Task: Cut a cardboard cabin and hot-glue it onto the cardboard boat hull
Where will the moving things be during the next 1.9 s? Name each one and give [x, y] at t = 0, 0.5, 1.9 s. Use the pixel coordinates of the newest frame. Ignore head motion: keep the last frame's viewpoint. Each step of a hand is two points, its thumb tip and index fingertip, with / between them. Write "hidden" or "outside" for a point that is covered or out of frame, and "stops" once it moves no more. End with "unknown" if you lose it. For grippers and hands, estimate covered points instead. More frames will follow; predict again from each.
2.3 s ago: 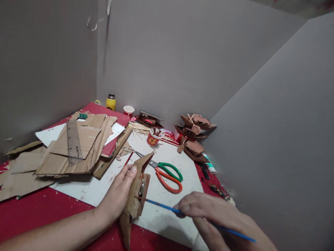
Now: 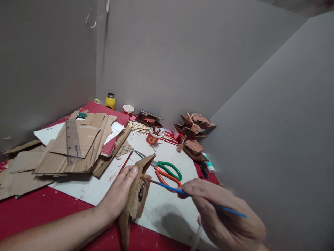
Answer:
blue paintbrush: [190, 195] [197, 180] [183, 179]
left hand: [138, 168]/[143, 169] [137, 166]/[145, 166] [137, 164]/[149, 173]
right hand: [194, 196]/[189, 195] [203, 179]/[195, 179] [197, 178]/[188, 179]

